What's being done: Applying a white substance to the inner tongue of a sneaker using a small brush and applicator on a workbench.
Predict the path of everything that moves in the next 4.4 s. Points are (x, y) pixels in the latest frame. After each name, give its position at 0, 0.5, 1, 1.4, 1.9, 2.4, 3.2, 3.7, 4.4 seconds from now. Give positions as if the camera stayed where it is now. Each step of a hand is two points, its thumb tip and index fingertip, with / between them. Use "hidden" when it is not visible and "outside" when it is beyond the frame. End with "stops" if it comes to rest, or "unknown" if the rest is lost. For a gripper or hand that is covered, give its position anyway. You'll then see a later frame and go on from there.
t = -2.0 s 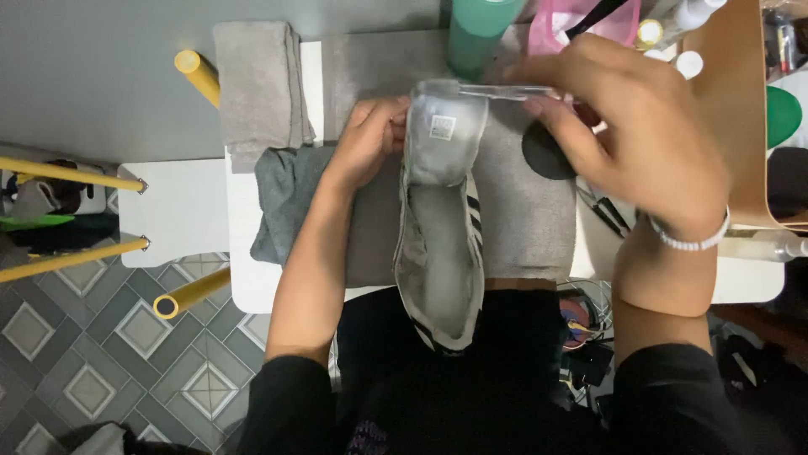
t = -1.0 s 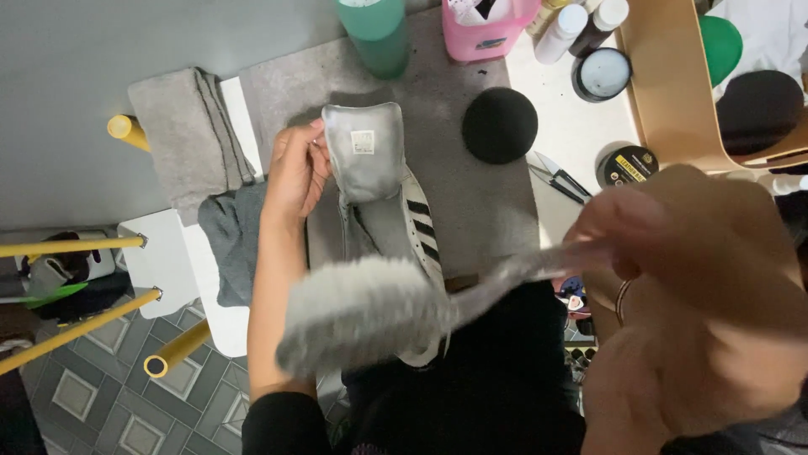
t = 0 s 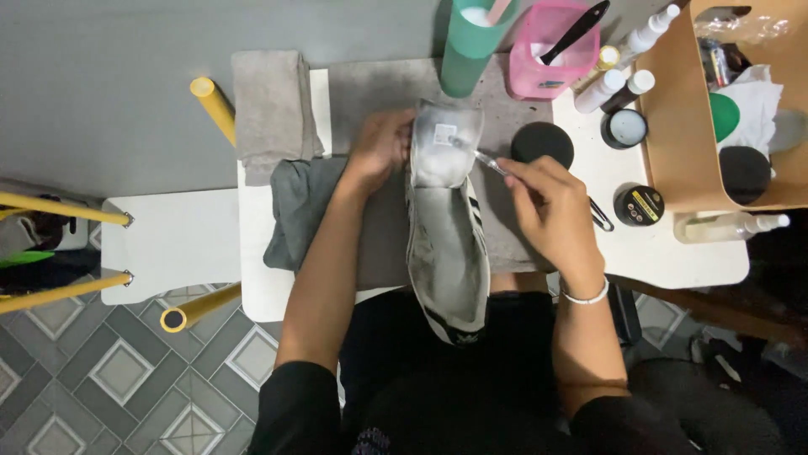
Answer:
clear-handled toothbrush: (486, 161) (499, 158) (501, 154) (493, 155) (476, 154) (466, 150) (464, 128) (469, 152) (479, 155)
right hand: (511, 178)/(496, 165) (514, 181)/(507, 166) (510, 177)/(508, 160) (502, 173)/(496, 160) (481, 171)/(473, 160) (475, 166)/(467, 153) (480, 151)/(474, 136) (478, 169)/(468, 158) (493, 171)/(484, 156)

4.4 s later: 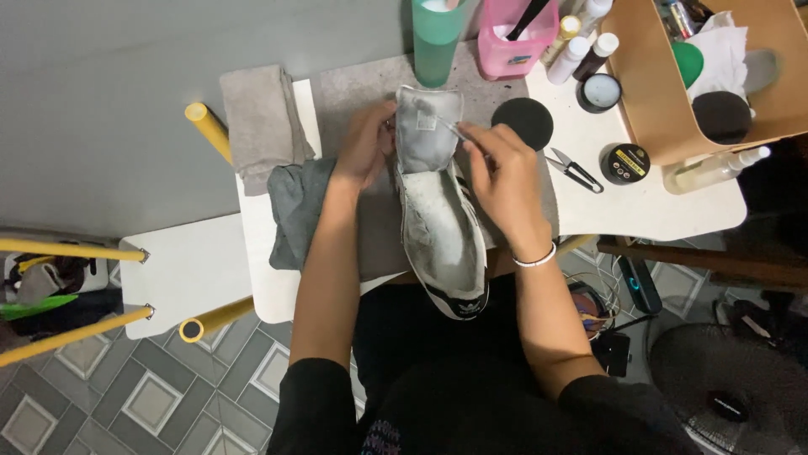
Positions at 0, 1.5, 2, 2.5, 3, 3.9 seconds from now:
clear-handled toothbrush: (454, 129) (473, 128) (465, 129) (459, 114) (444, 118) (454, 118)
left hand: (387, 110)/(393, 121) (400, 92)/(412, 105) (393, 94)/(407, 103) (396, 98)/(408, 105) (394, 104)/(403, 113) (394, 102)/(405, 113)
right hand: (470, 142)/(460, 129) (487, 143)/(477, 137) (476, 143)/(469, 137) (471, 135)/(465, 128) (456, 135)/(442, 127) (468, 132)/(455, 123)

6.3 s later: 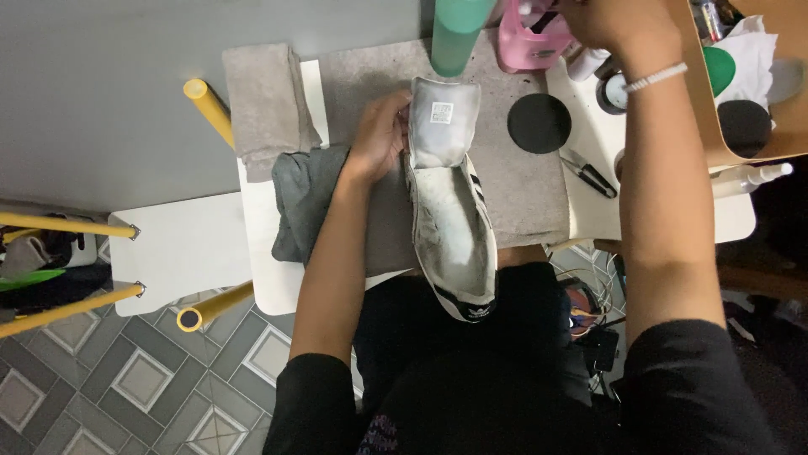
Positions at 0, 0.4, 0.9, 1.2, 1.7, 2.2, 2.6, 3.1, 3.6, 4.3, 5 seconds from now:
clear-handled toothbrush: hidden (515, 88) (467, 113) (462, 127) (472, 102) (478, 119) (470, 118) (474, 100) (479, 115) (486, 121) (493, 91)
left hand: (410, 93)/(414, 107) (409, 92)/(410, 107) (407, 95)/(413, 110) (408, 92)/(413, 111) (411, 94)/(411, 113) (415, 92)/(432, 108) (410, 97)/(410, 111) (412, 99)/(412, 113) (414, 95)/(407, 113) (410, 93)/(422, 106) (413, 93)/(415, 112)

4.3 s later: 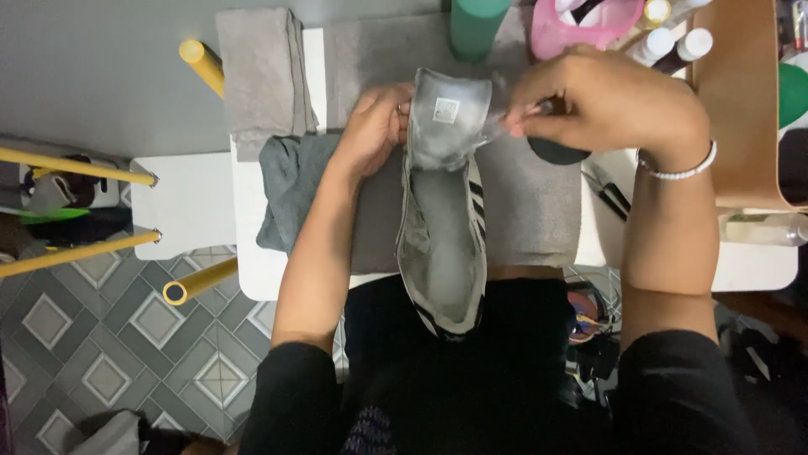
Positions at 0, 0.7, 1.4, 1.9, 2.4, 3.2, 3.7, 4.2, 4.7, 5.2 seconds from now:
clear-handled toothbrush: (490, 135) (503, 99) (514, 104) (509, 105) (485, 92) (475, 91) (469, 129) (469, 94) (480, 122) (495, 126)
left hand: (411, 87)/(424, 104) (415, 88)/(414, 111) (414, 92)/(421, 106) (415, 90)/(415, 108) (414, 93)/(417, 112) (413, 96)/(412, 110) (414, 95)/(405, 112) (415, 94)/(417, 112) (416, 92)/(401, 114) (414, 91)/(416, 107)
right hand: (517, 120)/(510, 118) (525, 116)/(524, 116) (538, 117)/(533, 115) (533, 98)/(531, 102) (505, 99)/(506, 104) (491, 100)/(485, 101) (486, 108)/(483, 118) (484, 104)/(487, 103) (506, 102)/(500, 118) (519, 117)/(510, 120)

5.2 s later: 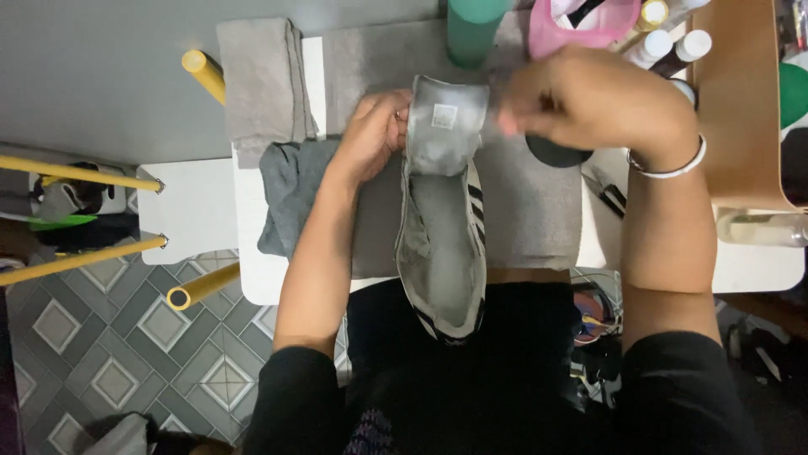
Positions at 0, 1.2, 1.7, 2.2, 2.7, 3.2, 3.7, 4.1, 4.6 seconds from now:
clear-handled toothbrush: (490, 129) (468, 96) (472, 74) (472, 83) (474, 63) (472, 76) (471, 74) (471, 64) (472, 103)
left hand: (409, 95)/(412, 111) (409, 95)/(419, 109) (410, 94)/(420, 109) (410, 95)/(420, 110) (411, 95)/(426, 103) stops
right hand: (514, 120)/(505, 122) (496, 92)/(490, 95) (517, 71)/(500, 75) (510, 71)/(496, 79) (510, 65)/(504, 74) (516, 69)/(499, 76) (514, 63)/(503, 72) (515, 64)/(500, 82) (504, 72)/(493, 87)

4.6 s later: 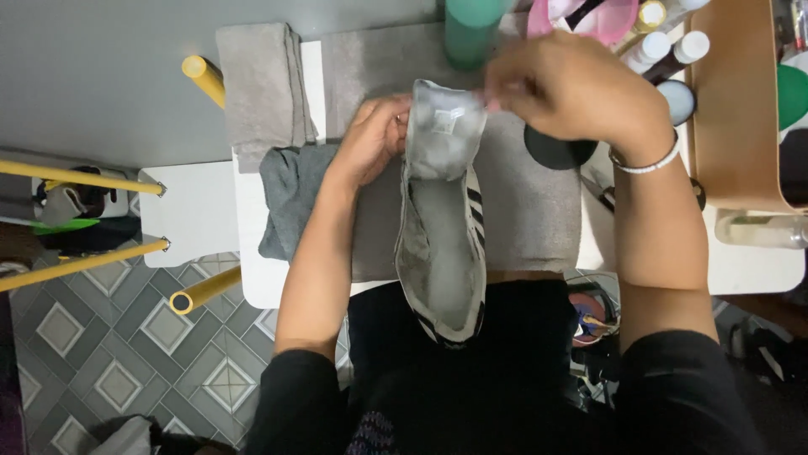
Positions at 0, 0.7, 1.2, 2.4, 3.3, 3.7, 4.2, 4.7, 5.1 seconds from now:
clear-handled toothbrush: (472, 109) (478, 84) (491, 112) (486, 136) (460, 164) (455, 168) (573, 98) (590, 33) outside
left hand: (410, 101)/(431, 107) (411, 99)/(425, 112) (411, 100)/(429, 110) (409, 96)/(422, 105) (408, 98)/(410, 115) (408, 99)/(414, 114) (406, 100)/(398, 116) (406, 106)/(397, 128) (410, 98)/(413, 113)
right hand: (504, 77)/(493, 92) (516, 84)/(509, 98) (541, 82)/(519, 104) (489, 158)/(484, 167) (472, 177)/(468, 178) (466, 178)/(463, 177) (584, 124)/(583, 108) outside (601, 1)/(614, 7)

